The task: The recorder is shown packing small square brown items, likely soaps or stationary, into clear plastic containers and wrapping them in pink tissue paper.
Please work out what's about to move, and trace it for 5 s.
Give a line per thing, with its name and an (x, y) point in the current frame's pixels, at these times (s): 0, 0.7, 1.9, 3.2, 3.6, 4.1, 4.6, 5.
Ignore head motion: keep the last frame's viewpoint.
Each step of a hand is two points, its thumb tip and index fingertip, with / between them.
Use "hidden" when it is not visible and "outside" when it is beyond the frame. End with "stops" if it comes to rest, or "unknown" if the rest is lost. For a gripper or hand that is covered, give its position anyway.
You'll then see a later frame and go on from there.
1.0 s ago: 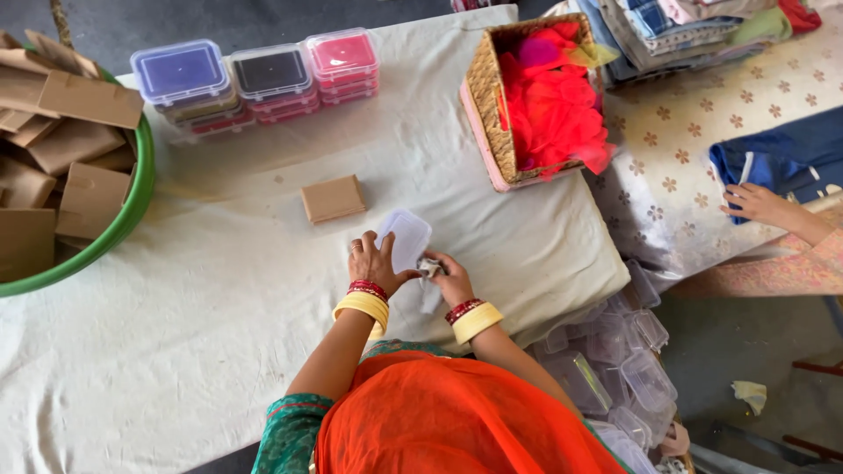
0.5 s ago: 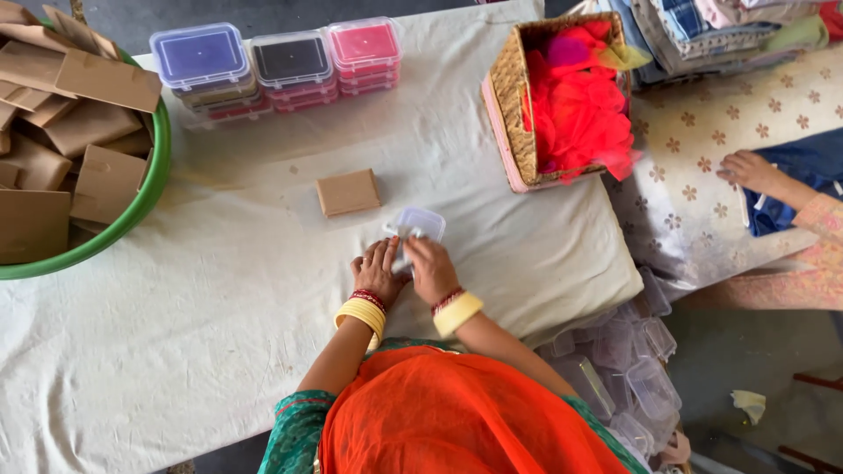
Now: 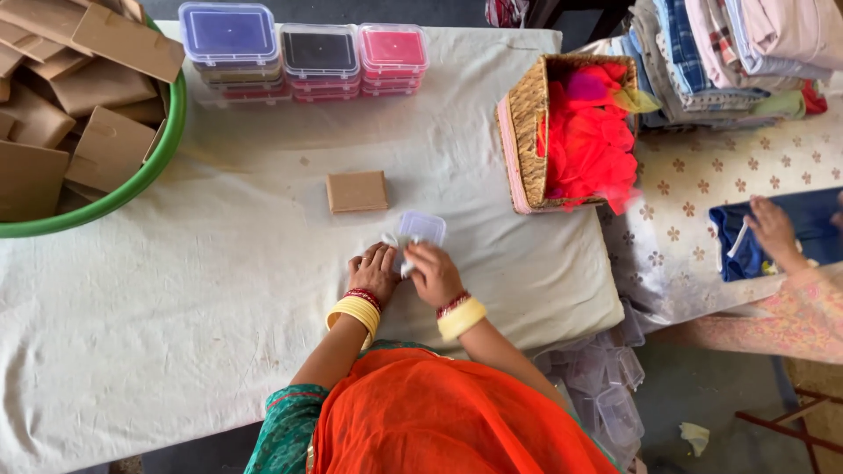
clear plastic container with hinged lid: (419, 238) (426, 245) (438, 274) (421, 247) stops
small white wiping cloth: (400, 253) (395, 258) (417, 279) (414, 253) (394, 269) (391, 264) (390, 258) (414, 225)
left hand: (403, 278)/(393, 243) (399, 277)/(400, 252) (418, 297)/(415, 246) (405, 281)/(387, 228) stops
right hand: (415, 268)/(409, 249) (411, 283)/(404, 258) (432, 279)/(424, 268) (436, 262)/(423, 256) (413, 280)/(401, 271) (410, 278)/(398, 268) (409, 270)/(397, 259) (435, 235)/(422, 224)

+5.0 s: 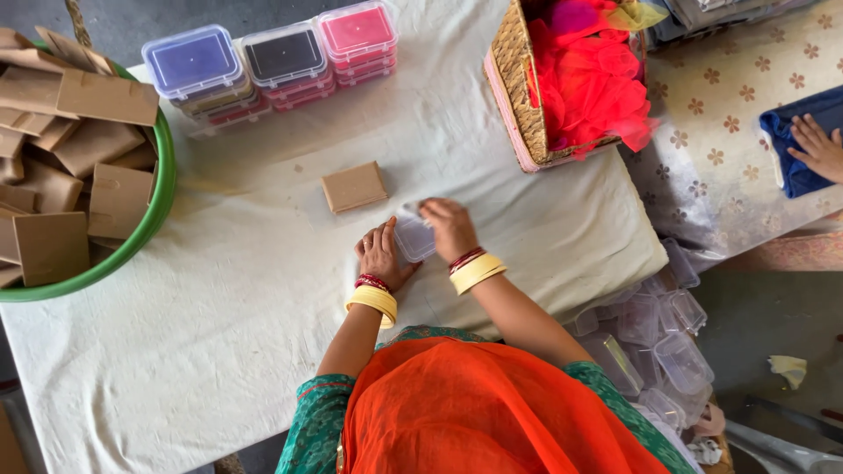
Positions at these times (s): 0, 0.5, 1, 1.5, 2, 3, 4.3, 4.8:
clear plastic container with hinged lid: (421, 232) (428, 230) (433, 222) (426, 216) (431, 218) (445, 231) (436, 301) (421, 301)
small white wiping cloth: (412, 211) (457, 258) (499, 245) (476, 250) (473, 251) (436, 238) (415, 304) (431, 251)
left hand: (420, 266)/(389, 220) (421, 269)/(385, 217) (444, 259)/(425, 201) (445, 239)/(397, 203) (423, 241)/(420, 209) (422, 276)/(426, 225) (392, 289)/(430, 226) (367, 270)/(417, 208)
right hand: (435, 216)/(421, 208) (479, 264)/(465, 254) (509, 254)/(507, 239) (490, 263)/(486, 246) (489, 261)/(480, 242) (451, 237)/(445, 222) (422, 296)/(419, 306) (443, 263)/(432, 257)

